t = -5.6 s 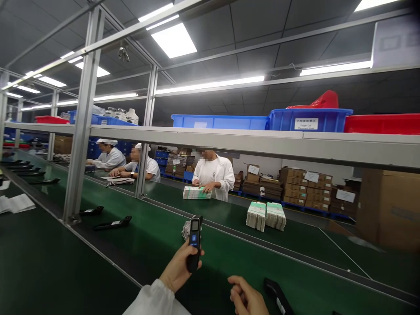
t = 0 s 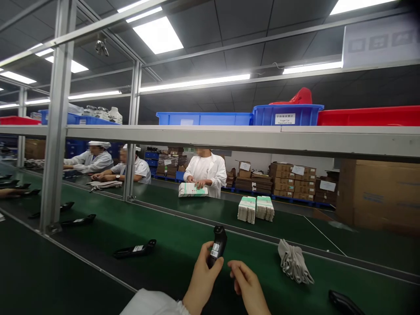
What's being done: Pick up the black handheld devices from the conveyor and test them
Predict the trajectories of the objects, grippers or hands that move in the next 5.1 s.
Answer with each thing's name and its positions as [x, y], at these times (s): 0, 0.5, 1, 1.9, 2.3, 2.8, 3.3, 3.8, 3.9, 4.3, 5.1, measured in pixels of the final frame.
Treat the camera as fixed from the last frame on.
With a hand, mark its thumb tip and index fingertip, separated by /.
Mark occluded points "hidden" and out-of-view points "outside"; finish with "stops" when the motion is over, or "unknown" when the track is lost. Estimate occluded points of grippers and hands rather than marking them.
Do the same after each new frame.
black handheld thermometer: [216, 246] [233, 257] [230, 276] [240, 269] [258, 279] [298, 300] stops
black handheld thermometer: [135, 250] [135, 250] [161, 255] [214, 268] [224, 253] [231, 268] [231, 278] [230, 281] [230, 281] [230, 282] [316, 301]
left hand: [223, 257]/[218, 249] [229, 259]/[230, 252] [151, 261]/[161, 250] [209, 242]/[224, 250] [228, 263]/[223, 246] [220, 250]/[226, 251] [207, 246]/[216, 259] [214, 250]/[219, 264] [214, 251]/[220, 265] [217, 253]/[222, 268] [222, 281]/[225, 285]
right hand: [233, 263]/[225, 267] [234, 256]/[225, 256] [236, 260]/[227, 262] [234, 275]/[235, 269] [236, 261]/[234, 256] [237, 257]/[227, 258] [236, 259]/[225, 264] [236, 259]/[226, 267] [236, 259]/[225, 268] [237, 259]/[226, 271] [226, 284]/[219, 281]

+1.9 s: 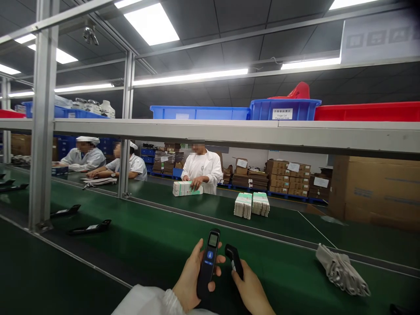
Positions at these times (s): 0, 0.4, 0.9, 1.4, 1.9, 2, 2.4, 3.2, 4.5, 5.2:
black handheld thermometer: [235, 262] [253, 272] [292, 292] [292, 292] [292, 292] [292, 292] [292, 292] [292, 292] hidden hidden
black handheld thermometer: [209, 262] [218, 248] [225, 263] [225, 273] [224, 276] [224, 275] [225, 277] [310, 294] stops
black handheld thermometer: [91, 227] [91, 227] [91, 227] [91, 227] [91, 227] [91, 227] [91, 227] [91, 227] [191, 251] [215, 245]
left hand: [205, 238]/[219, 244] [224, 258]/[219, 241] [216, 245]/[221, 245] [203, 241]/[212, 253] [209, 245]/[215, 259] [210, 246]/[215, 260] [213, 248]/[218, 262] [218, 275]/[221, 278] [193, 234]/[200, 241] [220, 256]/[214, 239]
right hand: [230, 269]/[231, 263] [232, 255]/[229, 250] [232, 252]/[223, 252] [232, 253]/[220, 258] [232, 253]/[221, 261] [232, 253]/[221, 262] [233, 253]/[221, 265] [221, 277]/[215, 275] [216, 276]/[214, 279] [233, 249]/[224, 250]

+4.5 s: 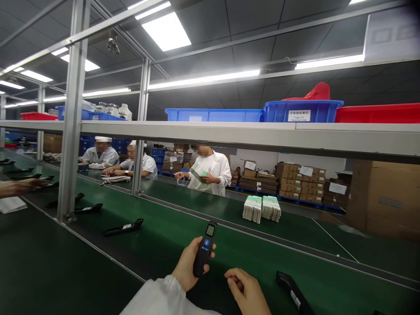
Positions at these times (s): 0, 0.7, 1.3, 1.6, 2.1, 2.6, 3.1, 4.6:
black handheld thermometer: [205, 249] [228, 245] [237, 265] [239, 267] [245, 269] [249, 272] stops
black handheld thermometer: [123, 227] [123, 227] [123, 227] [123, 227] [123, 227] [123, 227] [195, 246] [247, 271]
left hand: [204, 234]/[211, 241] [231, 257]/[225, 240] [209, 238]/[216, 247] [211, 240]/[216, 249] [220, 255]/[221, 259] [181, 249]/[185, 232] [197, 241]/[198, 247] [210, 240]/[216, 248]
right hand: [227, 277]/[224, 280] [244, 252]/[235, 252] [243, 254]/[234, 253] [244, 255]/[234, 257] [248, 279]/[245, 267] [244, 269]/[241, 256] [235, 273]/[230, 269] [242, 256]/[233, 262]

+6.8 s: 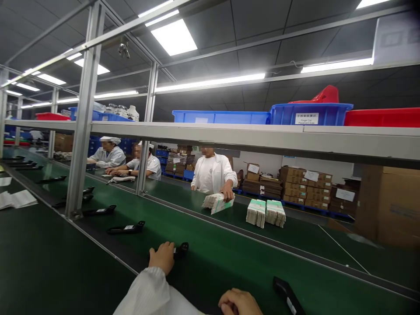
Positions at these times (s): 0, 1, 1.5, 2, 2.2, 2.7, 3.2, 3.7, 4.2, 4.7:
black handheld thermometer: [177, 251] [231, 244] [254, 267] [255, 278] [255, 282] [253, 276] outside stops
black handheld thermometer: [126, 227] [126, 227] [126, 227] [126, 227] [126, 227] [126, 227] [183, 253] [219, 255] [238, 261] [265, 261]
left hand: [167, 259]/[177, 248] [229, 254]/[226, 246] [234, 256]/[234, 251] [216, 243]/[220, 253] [220, 248]/[223, 258] [226, 262]/[226, 267] [170, 259]/[181, 244] [212, 242]/[218, 249] [224, 250]/[230, 256] [239, 263]/[236, 250]
right hand: [227, 309]/[218, 310] [242, 263]/[232, 264] [246, 258]/[235, 257] [246, 260]/[235, 264] [247, 260]/[237, 267] [250, 282]/[248, 274] [238, 278]/[232, 271] [240, 267]/[236, 266] [244, 262]/[238, 262] [247, 257]/[236, 255]

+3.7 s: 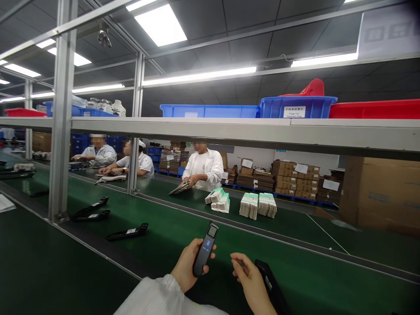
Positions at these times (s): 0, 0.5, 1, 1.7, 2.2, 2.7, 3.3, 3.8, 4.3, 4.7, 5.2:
black handheld thermometer: [205, 249] [220, 254] [243, 253] [239, 266] [243, 262] [351, 303] stops
black handheld thermometer: [127, 233] [127, 233] [127, 233] [127, 233] [127, 233] [179, 250] [208, 254] [223, 242] [251, 256] [256, 262] [251, 274]
black handheld thermometer: [91, 216] [91, 216] [91, 216] [91, 216] [91, 216] [91, 216] [91, 216] [91, 216] [91, 216] [165, 242] [204, 248]
left hand: [205, 237]/[211, 243] [217, 243]/[223, 249] [230, 255]/[228, 243] [207, 244]/[208, 250] [217, 259]/[217, 264] [172, 259]/[180, 242] [207, 238]/[216, 239] [226, 250]/[220, 234] [220, 241]/[220, 234] [157, 250]/[160, 235] [203, 234]/[207, 236]
right hand: [232, 258]/[229, 257] [236, 254]/[231, 254] [238, 248]/[228, 248] [241, 251]/[231, 254] [240, 267]/[241, 264] [234, 267]/[230, 256] [235, 257]/[230, 256] [239, 249]/[229, 250] [239, 248]/[230, 250] [241, 248]/[233, 253] [240, 250]/[235, 264]

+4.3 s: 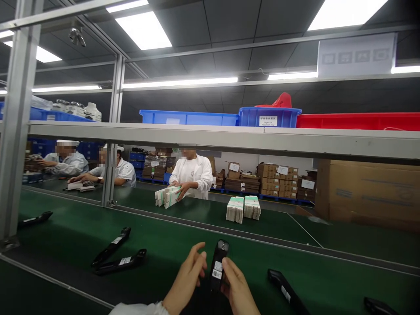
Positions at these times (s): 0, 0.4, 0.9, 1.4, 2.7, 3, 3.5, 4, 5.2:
black handheld thermometer: [218, 267] [221, 273] [226, 284] [227, 273] [269, 291] stops
black handheld thermometer: [121, 262] [144, 259] [184, 261] [201, 272] [216, 274] [221, 283] [222, 272] hidden [272, 294]
black handheld thermometer: [112, 246] [112, 246] [112, 246] [112, 246] [173, 254] [190, 262] [204, 259] [216, 260] [216, 285]
left hand: [203, 252]/[205, 244] [134, 270]/[140, 252] [187, 246]/[191, 247] [200, 248]/[213, 253] [170, 266]/[171, 253] [190, 257]/[196, 256] [208, 254]/[210, 256] [219, 264]/[217, 252] [208, 255]/[215, 265]
right hand: [223, 257]/[214, 259] [224, 257]/[218, 262] [225, 258]/[220, 274] [227, 281]/[227, 266] [224, 258]/[214, 261] [218, 263]/[216, 279] [223, 277]/[222, 259] [225, 254]/[215, 255] [222, 257]/[211, 280]

